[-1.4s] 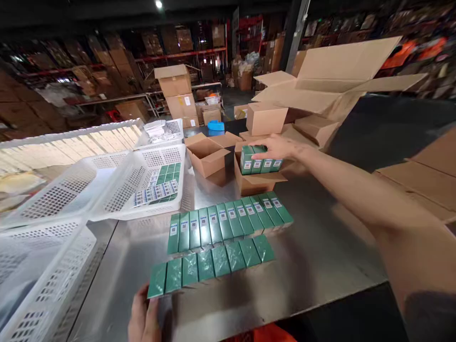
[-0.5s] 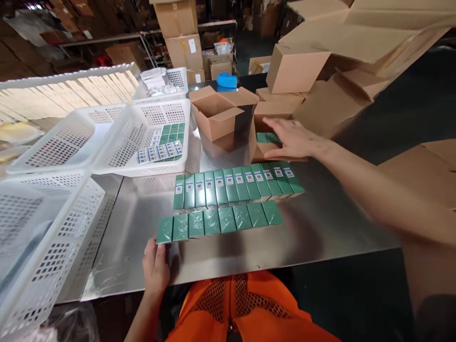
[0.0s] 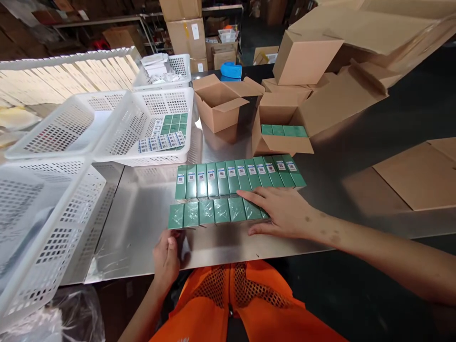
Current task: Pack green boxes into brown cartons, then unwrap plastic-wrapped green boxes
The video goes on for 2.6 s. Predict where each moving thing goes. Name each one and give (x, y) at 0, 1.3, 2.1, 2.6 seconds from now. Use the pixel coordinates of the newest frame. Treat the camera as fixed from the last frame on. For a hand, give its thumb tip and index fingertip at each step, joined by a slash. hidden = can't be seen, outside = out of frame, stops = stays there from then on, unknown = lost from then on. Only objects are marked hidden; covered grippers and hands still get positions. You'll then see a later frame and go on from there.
bunch of green boxes: (252, 209) (285, 106) (268, 130) hidden
bunch of green boxes: (199, 213) (199, 213) (199, 213) (232, 207)
left hand: (170, 237)/(181, 233) (184, 233)/(196, 220) (189, 238)/(202, 218) (195, 247)/(207, 223)
right hand: (246, 234)/(237, 191) (273, 104)/(277, 88) (223, 224)/(204, 173) (222, 216)/(220, 187)

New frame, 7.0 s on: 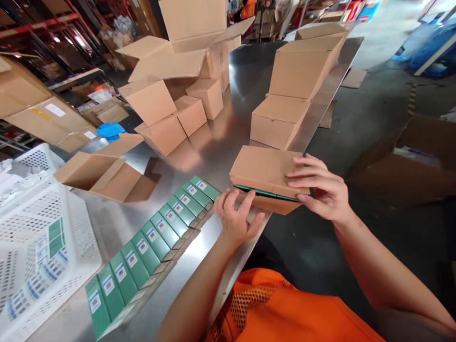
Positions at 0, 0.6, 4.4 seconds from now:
brown carton with lid: (267, 178) (263, 180) (226, 109)
bunch of green boxes: (120, 277) (120, 277) (130, 270)
left hand: (260, 211)/(253, 192) (260, 205)/(249, 186) (102, 274)/(113, 290)
right hand: (293, 193)/(289, 183) (267, 208)/(271, 177) (193, 182)/(210, 180)

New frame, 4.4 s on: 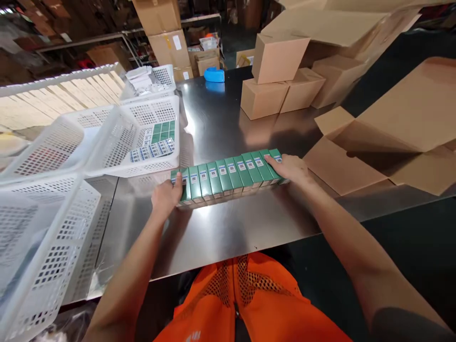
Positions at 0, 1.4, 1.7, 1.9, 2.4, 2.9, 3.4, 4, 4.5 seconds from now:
brown carton with lid: (356, 160) (342, 145) (371, 77) (364, 145) (358, 150) stops
bunch of green boxes: (265, 167) (303, 189) (303, 189) (303, 189) (294, 189) (289, 194) (401, 121) (347, 156) (354, 162)
bunch of green boxes: (232, 176) (253, 185) stops
left hand: (178, 174)/(175, 189) (173, 198)/(173, 195) (174, 198)/(173, 196) (174, 198)/(172, 196) (171, 199)/(172, 198) (172, 197)/(172, 197) (173, 198)/(173, 198) (175, 198)/(175, 199) (176, 201)/(179, 194)
right hand: (267, 156)/(278, 164) (311, 135)/(322, 142) (363, 131)/(363, 133) (344, 156)/(357, 159) (296, 205)/(287, 166) (286, 199)/(278, 175) (389, 113)/(429, 80) (322, 160)/(341, 144) (298, 174)/(315, 132)

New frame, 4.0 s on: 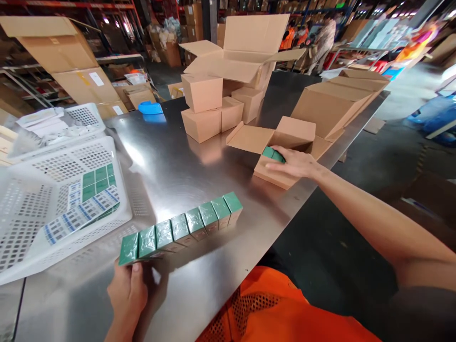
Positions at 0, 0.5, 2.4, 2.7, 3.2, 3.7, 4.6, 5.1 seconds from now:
brown carton with lid: (286, 157) (286, 157) (286, 157) (286, 157) (286, 157) (286, 157) (288, 161) (247, 193)
bunch of green boxes: (276, 155) (282, 161) (282, 161) (282, 161) (282, 161) (282, 161) (278, 162) (227, 195)
bunch of green boxes: (221, 211) (221, 211) (283, 157) (283, 153) (283, 153) (283, 153) (281, 152) (241, 190)
bunch of green boxes: (163, 237) (163, 237) (163, 237) (192, 231) (204, 227) (292, 121) (284, 143) (270, 201)
left hand: (136, 260)/(136, 261) (138, 265)/(140, 251) (163, 279)/(170, 243) (185, 290)/(179, 244) (184, 291)/(185, 247) (181, 288)/(185, 248) unknown
right hand: (263, 163)/(270, 147) (251, 183)/(250, 145) (258, 150)/(263, 134) (191, 258)/(179, 211) (200, 237)/(200, 213) (282, 127)/(298, 105) (323, 136)/(299, 143) (266, 181)/(260, 173)

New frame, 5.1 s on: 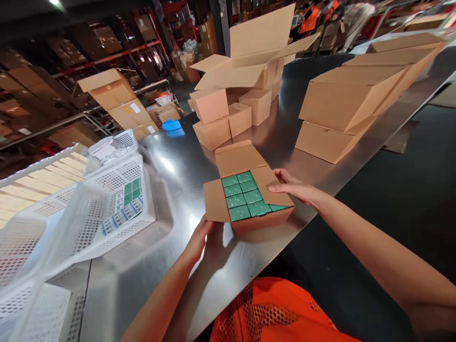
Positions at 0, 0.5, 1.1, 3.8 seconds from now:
brown carton with lid: (249, 198) (259, 196) (255, 196) hidden
left hand: (228, 229)/(225, 214) (236, 204)/(227, 184) (239, 222)/(242, 214) unknown
right hand: (271, 185)/(268, 177) (284, 202)/(280, 172) (287, 216)/(280, 200) unknown

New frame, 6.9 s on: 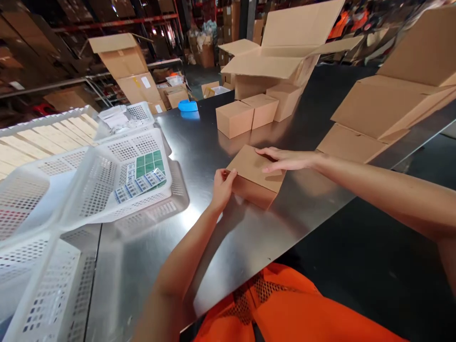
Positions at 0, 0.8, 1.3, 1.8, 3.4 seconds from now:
brown carton of plastic-wrapped boxes: (256, 177) (251, 184) (252, 180) (248, 182) (258, 196)
left hand: (234, 169)/(230, 173) (229, 187)/(223, 175) (232, 176)/(229, 165) (238, 169)/(238, 159) unknown
right hand: (260, 171)/(256, 150) (250, 196)/(237, 155) unknown

